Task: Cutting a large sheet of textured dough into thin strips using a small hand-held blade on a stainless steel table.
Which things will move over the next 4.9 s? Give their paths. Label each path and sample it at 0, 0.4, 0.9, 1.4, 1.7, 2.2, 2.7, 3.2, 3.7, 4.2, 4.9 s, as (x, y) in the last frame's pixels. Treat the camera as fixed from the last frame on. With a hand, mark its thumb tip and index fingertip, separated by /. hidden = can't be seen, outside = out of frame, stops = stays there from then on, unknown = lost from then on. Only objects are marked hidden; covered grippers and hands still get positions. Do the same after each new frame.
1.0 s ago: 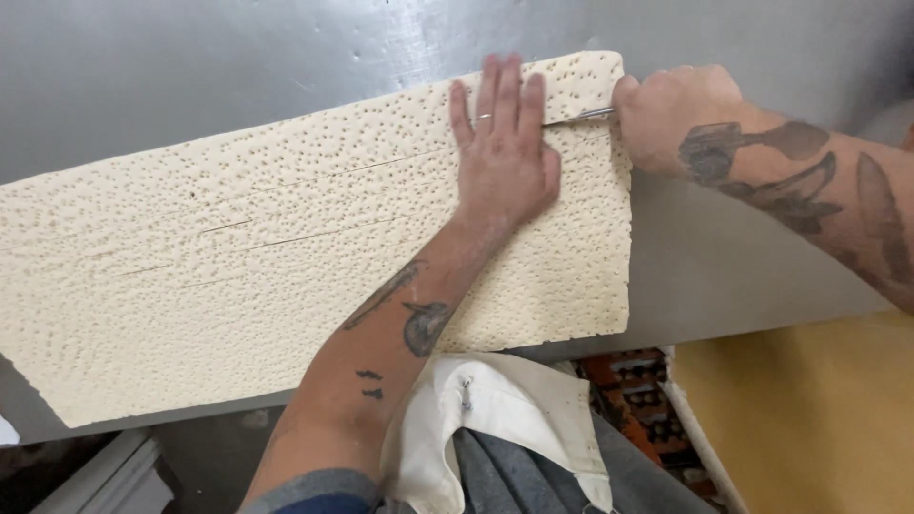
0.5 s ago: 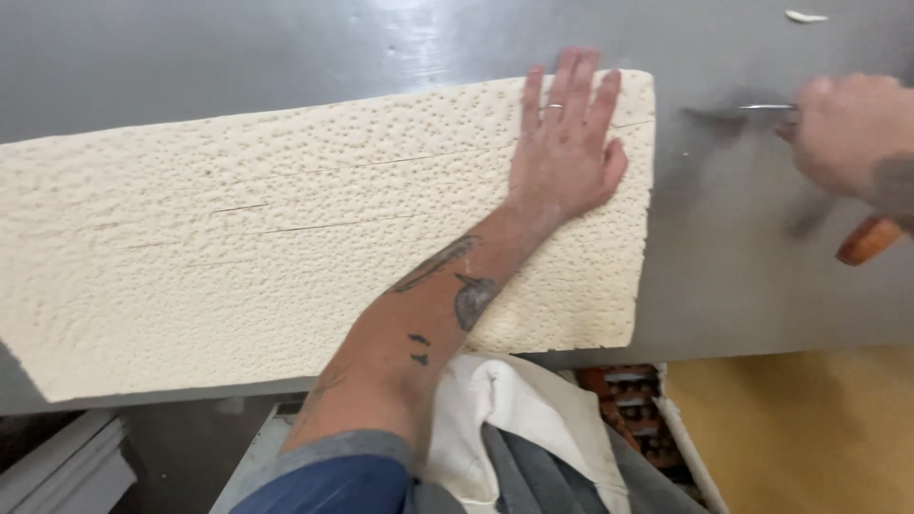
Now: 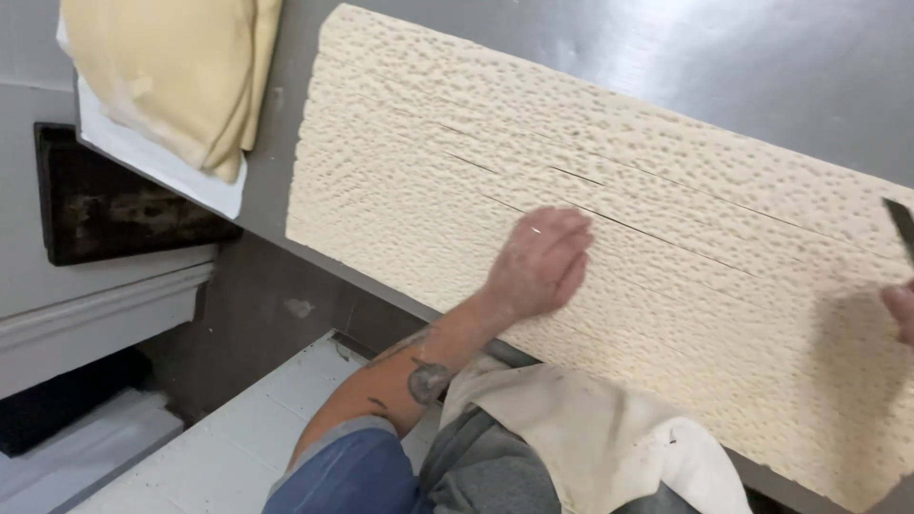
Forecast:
small metal knife: (904, 237) (459, 76) (372, 42) (420, 67) (445, 81) (522, 108) (568, 124) (664, 150) (727, 178) (813, 207) outside
left hand: (585, 256)/(594, 238) (385, 176)/(386, 158) (327, 43)/(323, 13) (360, 59)/(370, 24) (406, 76)/(410, 40) (450, 92)/(462, 54) (528, 125)/(545, 83) (597, 144)/(610, 95) (684, 183)/(710, 134) (789, 216)/(812, 166) outside
right hand: (853, 267)/(862, 280) (457, 103)/(486, 118) (377, 57)/(403, 54) (428, 79)/(454, 81) (455, 90)/(483, 98) (536, 123)/(559, 125) (575, 141)/(607, 146) (673, 167)/(703, 176) (736, 198)/(762, 210) (846, 231)/(869, 236) outside

